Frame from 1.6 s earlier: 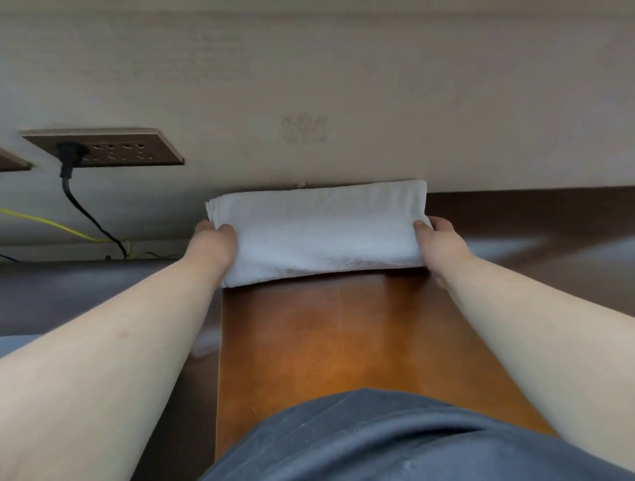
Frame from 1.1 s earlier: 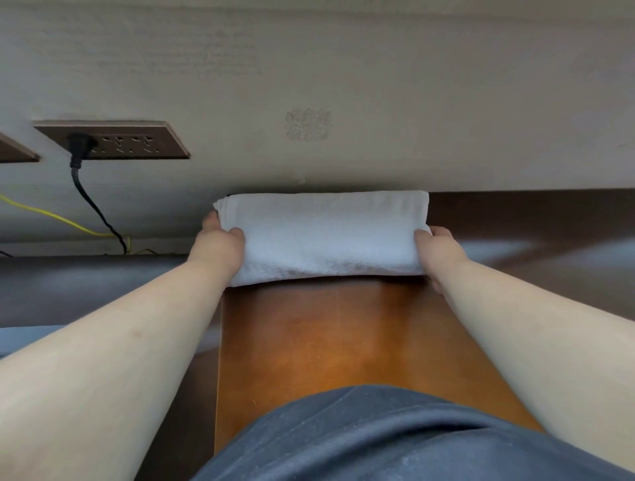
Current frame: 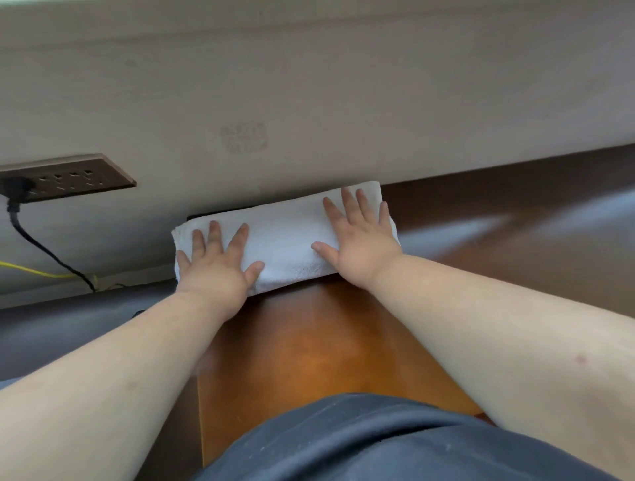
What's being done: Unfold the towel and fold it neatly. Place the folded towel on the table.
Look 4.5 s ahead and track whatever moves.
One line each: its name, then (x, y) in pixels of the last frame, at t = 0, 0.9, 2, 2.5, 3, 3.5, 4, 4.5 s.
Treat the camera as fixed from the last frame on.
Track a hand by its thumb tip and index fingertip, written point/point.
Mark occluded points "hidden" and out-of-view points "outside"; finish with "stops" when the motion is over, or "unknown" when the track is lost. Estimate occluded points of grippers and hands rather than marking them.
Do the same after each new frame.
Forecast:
left hand: (258, 258)/(241, 221) outside unknown
right hand: (315, 242)/(331, 200) outside unknown

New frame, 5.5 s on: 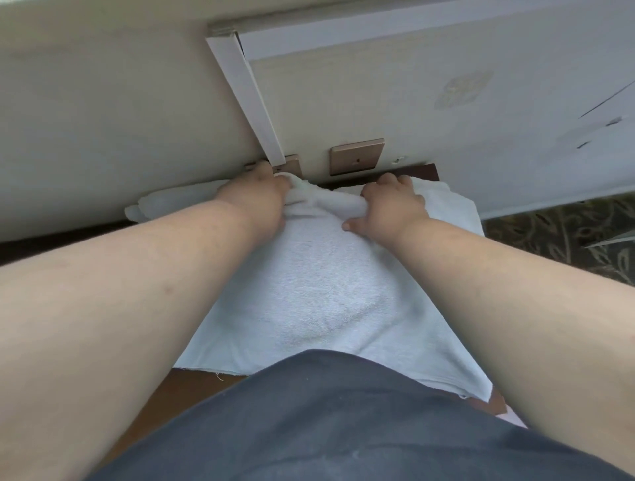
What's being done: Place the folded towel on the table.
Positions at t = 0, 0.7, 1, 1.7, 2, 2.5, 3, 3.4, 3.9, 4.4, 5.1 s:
white towel with frayed edges: (322, 278) (288, 278) (243, 305) outside outside outside outside outside outside outside outside
left hand: (281, 211)/(279, 186) (211, 228)/(205, 241) (182, 260)/(177, 270) outside unknown
right hand: (343, 224)/(363, 202) (313, 239)/(342, 246) (199, 277)/(241, 268) outside unknown

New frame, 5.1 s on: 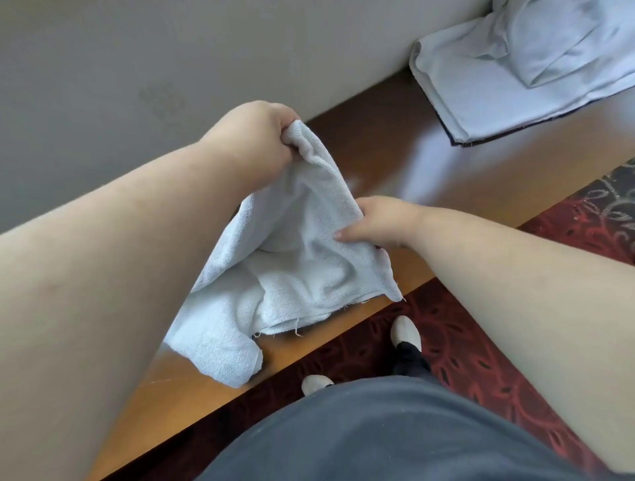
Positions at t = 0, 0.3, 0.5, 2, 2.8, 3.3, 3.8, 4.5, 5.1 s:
white towel with frayed edges: (283, 253) (306, 237) (323, 236) (335, 237) (288, 251) (277, 246) (286, 275) (299, 264) (286, 282)
left hand: (298, 150)/(301, 150) (310, 120)/(305, 125) (314, 103)/(315, 105) (255, 282)/(223, 270) (196, 289)/(178, 297) (180, 257)/(171, 261) (176, 317)/(164, 318) (195, 362)/(187, 368) (178, 380)/(169, 389)
right hand: (332, 236)/(335, 226) (381, 260)/(383, 261) (414, 242)/(410, 237) (276, 253)/(259, 229) (145, 259)/(145, 256) (116, 225)/(112, 225) (127, 237)/(133, 233) (159, 284)/(147, 281) (161, 342)/(152, 342)

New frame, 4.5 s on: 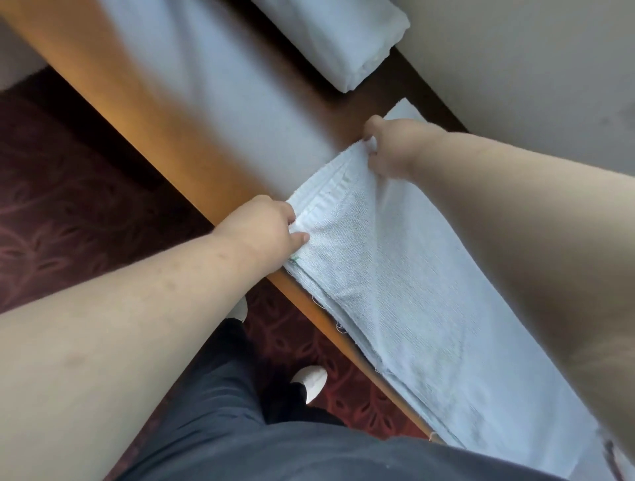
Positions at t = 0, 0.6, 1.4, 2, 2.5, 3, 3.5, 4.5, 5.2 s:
white towel with frayed edges: (437, 312) (415, 304) (410, 277) (438, 269) (438, 269) (438, 269) (471, 342) (504, 364) (489, 312)
left hand: (307, 231)/(288, 216) (285, 220)/(269, 210) (276, 199)/(255, 212) (359, 256)/(381, 214) (357, 263)/(371, 214) (494, 424)/(527, 409) (544, 409)/(578, 381) (619, 385)/(633, 349) (444, 254)/(447, 217)
right hand: (379, 154)/(371, 136) (320, 182)/(309, 166) (380, 155)/(389, 125) (388, 284)/(420, 259) (480, 371)/(516, 378) (498, 443)/(533, 435) outside/(574, 473) outside/(555, 479) outside

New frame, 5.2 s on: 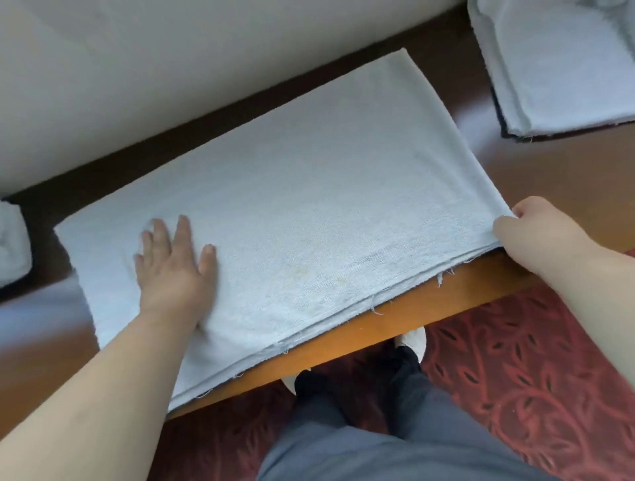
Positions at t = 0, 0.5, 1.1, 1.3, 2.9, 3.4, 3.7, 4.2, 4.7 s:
white towel with frayed edges: (288, 218) (270, 215) (270, 215) (270, 215) (253, 247) (133, 286) (159, 280) (203, 268) (176, 251)
left hand: (204, 245)/(178, 220) (190, 263)/(170, 232) (273, 238)/(275, 190) (396, 216)/(399, 178) unknown
right hand: (507, 225)/(507, 225) (322, 257)/(333, 210) (431, 233)/(467, 196) (463, 238)/(500, 204) (280, 317)/(310, 322) (59, 467)/(25, 461) (81, 441)/(68, 434) (92, 300)/(85, 297) (216, 215)/(215, 182)

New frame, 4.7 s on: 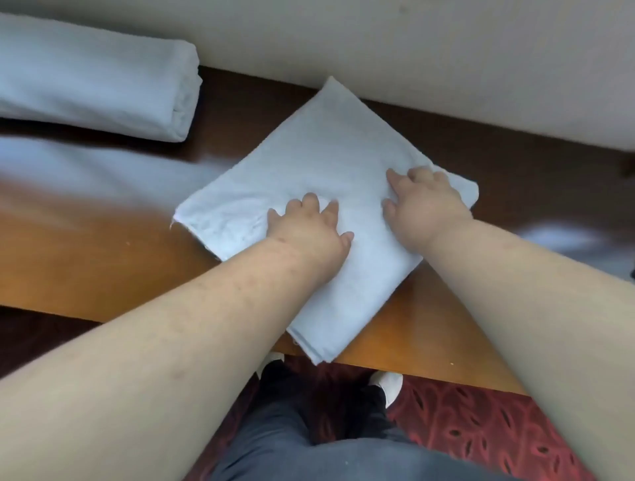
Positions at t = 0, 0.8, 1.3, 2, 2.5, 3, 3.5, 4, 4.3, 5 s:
white towel with frayed edges: (327, 203) (368, 215) (368, 215) (368, 215) (368, 215) (370, 254) (374, 219) (370, 207) stops
left hand: (347, 227)/(330, 194) (343, 282)/(343, 238) (308, 276)/(300, 234) (320, 272)/(309, 230) (287, 297)/(300, 245) (237, 313)/(262, 283) (268, 156)/(250, 132) (285, 142)/(265, 122) (408, 216)/(409, 180) (339, 185)/(322, 147)
right hand: (387, 197)/(393, 168) (386, 281)/(398, 236) (455, 212)/(476, 199) (469, 162)/(485, 151) (419, 336)/(438, 282) (462, 366)/(446, 326) (516, 190)/(520, 177) (477, 168)/(485, 173) (424, 200)/(421, 170) (406, 202)/(419, 167)

